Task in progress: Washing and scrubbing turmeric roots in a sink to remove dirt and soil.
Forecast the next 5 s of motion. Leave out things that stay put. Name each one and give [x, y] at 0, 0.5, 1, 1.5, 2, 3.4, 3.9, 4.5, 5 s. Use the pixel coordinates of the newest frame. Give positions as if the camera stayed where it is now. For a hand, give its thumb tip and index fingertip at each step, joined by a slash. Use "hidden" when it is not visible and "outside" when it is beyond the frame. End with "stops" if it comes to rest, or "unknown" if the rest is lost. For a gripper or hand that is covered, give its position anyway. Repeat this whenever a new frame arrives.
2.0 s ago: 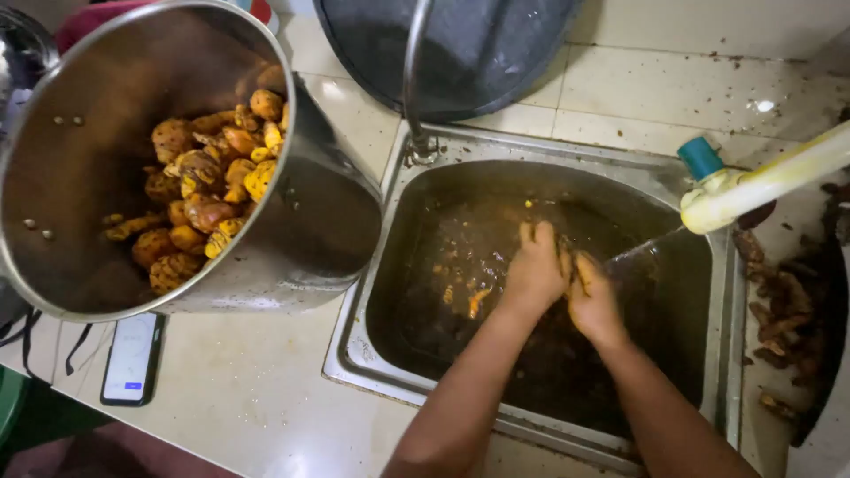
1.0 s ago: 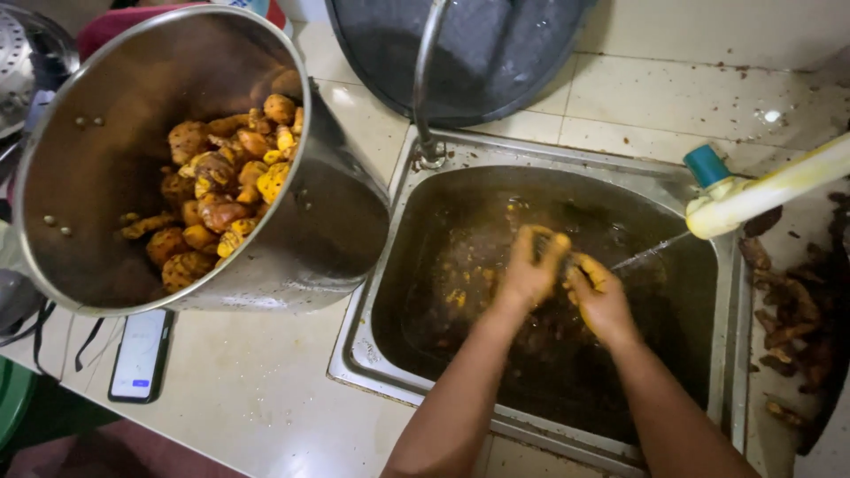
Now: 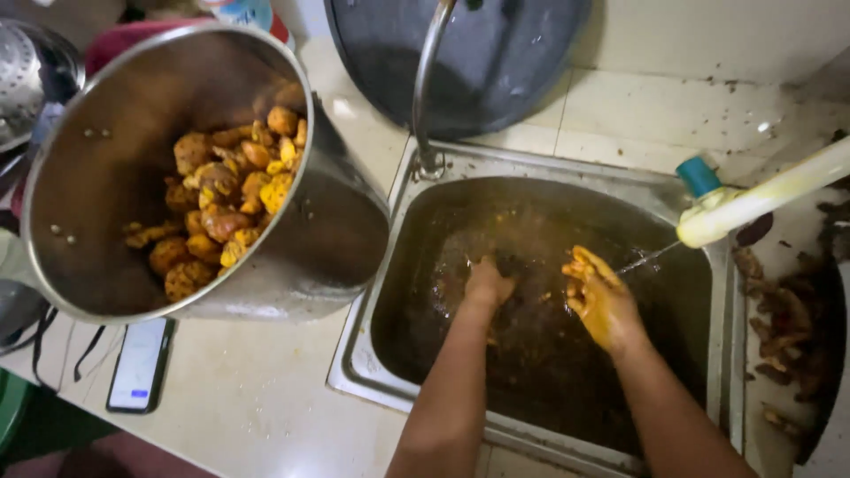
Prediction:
steel wool scourer: [538, 251] [538, 248] [538, 246] [531, 241] [575, 252] [522, 251] [532, 242] [542, 246] [541, 247]
left hand: [519, 276]/[499, 253] [547, 252]/[535, 242] [557, 261]/[524, 235] [540, 245]/[527, 238] [588, 266]/[562, 246] [536, 265]/[515, 242] [542, 249]/[525, 244] [558, 235]/[537, 233] [555, 254]/[543, 236]
right hand: [586, 266]/[577, 249] [564, 277]/[562, 260] [582, 264]/[579, 257] [569, 270]/[565, 259] [575, 271]/[569, 260] [583, 265]/[574, 259] [577, 265]/[570, 255] [567, 269]/[568, 261] [564, 272]/[565, 259]

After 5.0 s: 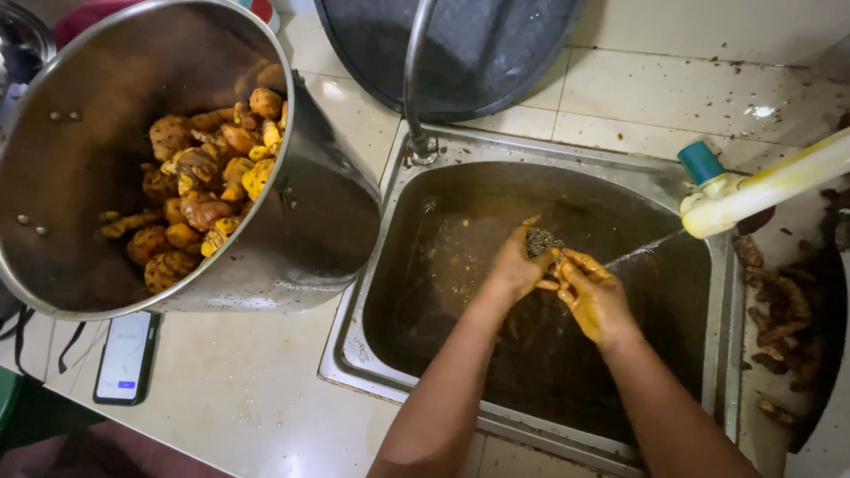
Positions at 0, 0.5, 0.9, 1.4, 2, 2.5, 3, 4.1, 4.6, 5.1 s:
steel wool scourer: [539, 242] [543, 245] [545, 246] [549, 243] [518, 244] [554, 244] [536, 238] [545, 244] [536, 238] [536, 239]
handful of turmeric roots: [558, 274] [562, 274] [563, 276] [567, 275] [580, 269] [567, 285] [555, 283] [558, 276] [556, 273] [566, 271]
left hand: [554, 249]/[541, 230] [551, 247]/[541, 239] [560, 250]/[544, 238] [565, 255]/[548, 238] [544, 248]/[516, 239] [562, 259]/[545, 238] [550, 245]/[533, 231] [556, 251]/[547, 243] [546, 244]/[534, 238] [544, 250]/[532, 235]
right hand: [563, 267]/[563, 253] [565, 268]/[569, 253] [566, 266]/[569, 252] [570, 263]/[570, 250] [595, 254]/[580, 251] [563, 269]/[556, 263] [555, 273]/[548, 262] [566, 276]/[571, 261] [564, 273]/[566, 261] [567, 265]/[568, 251]

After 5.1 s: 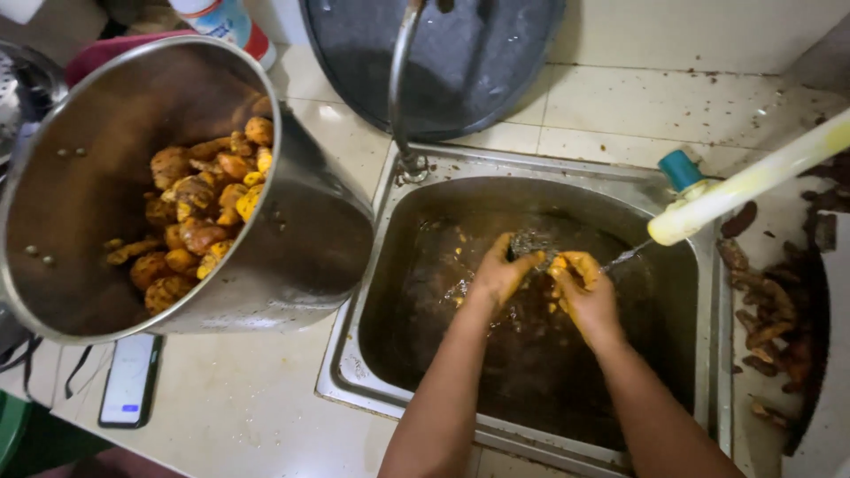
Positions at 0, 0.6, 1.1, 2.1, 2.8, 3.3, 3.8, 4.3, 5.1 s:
steel wool scourer: [527, 246] [542, 256] [529, 252] [524, 246] [547, 251] [541, 248] [534, 249] [527, 249] [539, 253]
left hand: [535, 256]/[523, 242] [560, 267]/[539, 255] [543, 260]/[533, 247] [534, 253]/[523, 241] [558, 262]/[544, 248] [541, 256]/[533, 243] [502, 279]/[484, 256] [542, 253]/[525, 252] [501, 271]/[487, 261]

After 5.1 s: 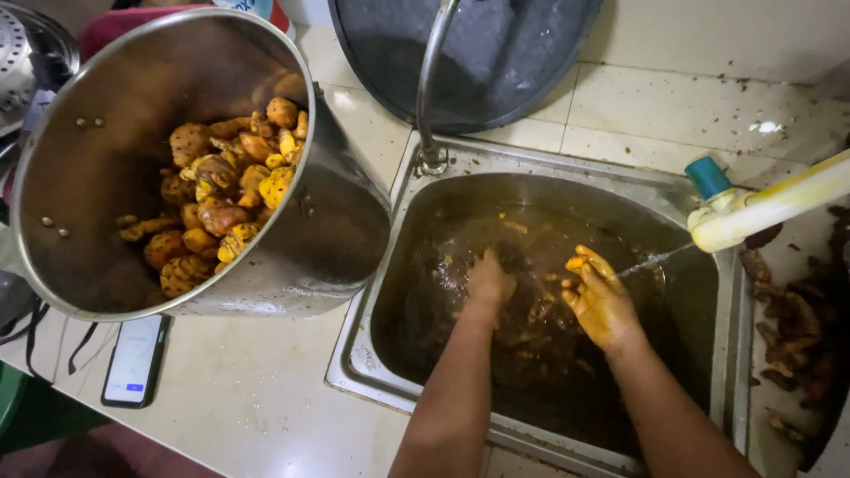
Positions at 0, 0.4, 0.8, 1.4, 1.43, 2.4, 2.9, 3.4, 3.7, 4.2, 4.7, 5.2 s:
steel wool scourer: [551, 257] [557, 259] [541, 247] [570, 258] [570, 261] [562, 259] [559, 259] [547, 250] [543, 249] [537, 247] [524, 266] [478, 333]
handful of turmeric roots: [574, 274] [573, 280] [570, 279] [579, 291] [578, 290] [552, 286] [572, 288] [562, 283] [571, 275] [561, 290] [551, 274] [152, 217]
left hand: [510, 272]/[495, 261] [571, 270]/[563, 247] [548, 254]/[532, 238] [581, 270]/[570, 249] [578, 271]/[565, 250] [509, 254]/[487, 242] [570, 274]/[548, 252] [552, 257]/[535, 247] [503, 280]/[483, 257] [548, 248]/[521, 237] [543, 269]/[541, 261] [263, 243]/[188, 203]
right hand: [582, 266]/[579, 251] [586, 267]/[580, 263] [579, 268]/[573, 265] [579, 269]/[577, 263] [577, 271]/[575, 267] [564, 276]/[553, 268] [570, 283]/[564, 268] [567, 273]/[563, 263] [581, 268]/[571, 251] [570, 275]/[558, 266] [548, 288]/[565, 260] [571, 287]/[569, 279]

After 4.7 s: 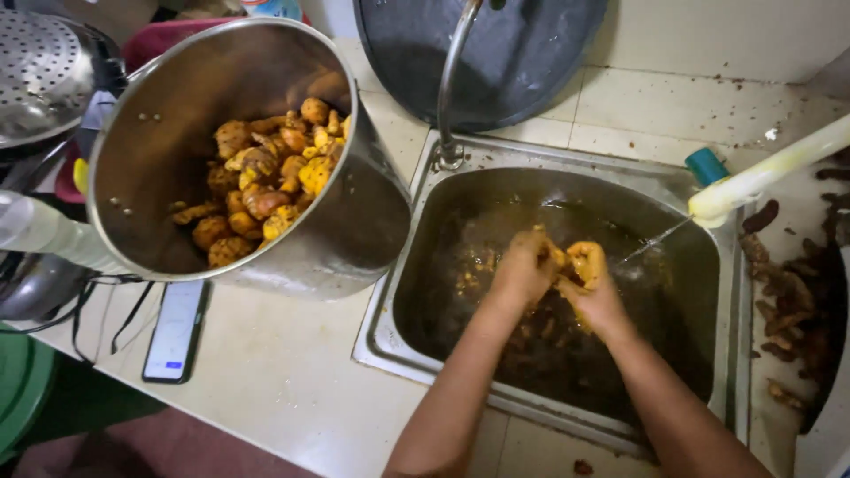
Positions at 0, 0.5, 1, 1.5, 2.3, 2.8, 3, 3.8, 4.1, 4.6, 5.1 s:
steel wool scourer: [538, 248] [510, 275] [488, 255] hidden hidden hidden hidden [486, 229] [482, 232] [494, 242] [506, 251]
handful of turmeric roots: [562, 263] [250, 170] hidden hidden hidden hidden hidden hidden hidden hidden hidden
handful of turmeric roots: hidden hidden hidden hidden hidden hidden hidden [536, 335] [546, 317] [564, 306] [571, 307]
left hand: [555, 258]/[552, 250] [329, 200]/[281, 157] [509, 261]/[495, 257] [523, 267]/[513, 279] [518, 309]/[545, 277] [502, 305]/[511, 265] [500, 287]/[494, 267] [492, 214]/[468, 210] [485, 209]/[466, 203] [491, 280]/[495, 249] [510, 244]/[502, 242]
right hand: [558, 277]/[575, 250] [580, 279]/[577, 272] [563, 315]/[559, 311] [557, 310]/[559, 304] [555, 308]/[561, 303] [595, 285]/[598, 264] [550, 295]/[546, 279] [546, 281]/[510, 314] [570, 260]/[516, 284] [564, 284]/[542, 274] [566, 277]/[559, 281]

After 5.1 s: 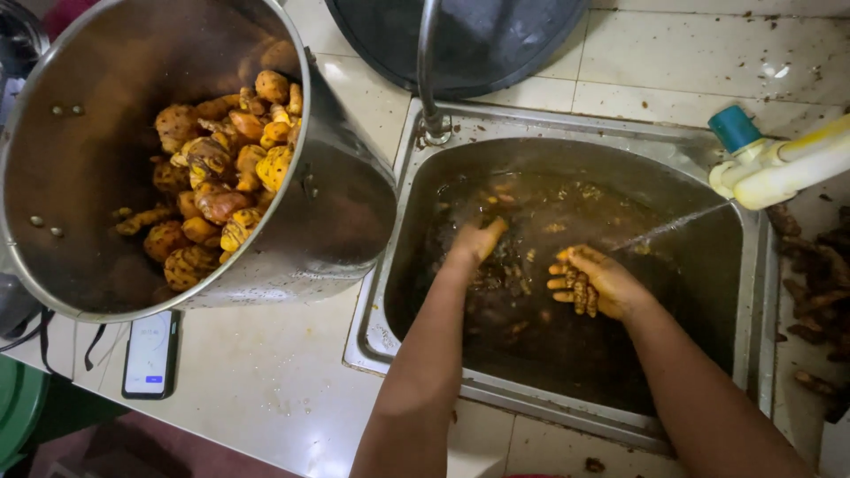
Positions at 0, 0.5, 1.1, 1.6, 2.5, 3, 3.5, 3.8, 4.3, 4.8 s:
steel wool scourer: [503, 229] [515, 237] hidden hidden [528, 196] [534, 192] [573, 203] [572, 184] [572, 188] [598, 199]
handful of turmeric roots: [575, 284] [578, 264] [572, 258] [574, 255] [578, 240] [574, 246] [595, 241] [634, 238] [612, 247] hidden
left hand: [508, 221]/[499, 217] [530, 244]/[519, 227] [508, 242]/[500, 221] [491, 265]/[491, 231] [552, 203]/[527, 191] [556, 197]/[525, 182] [586, 221]/[571, 195] [597, 199]/[587, 194] [590, 204]/[573, 193] [608, 211]/[608, 177]
right hand: [570, 253]/[562, 257] [561, 254]/[564, 237] [568, 244]/[564, 227] [580, 232]/[566, 224] [584, 222]/[579, 207] [564, 241]/[566, 224] [601, 217]/[601, 203] [634, 219]/[627, 234] [618, 205]/[599, 204] unknown

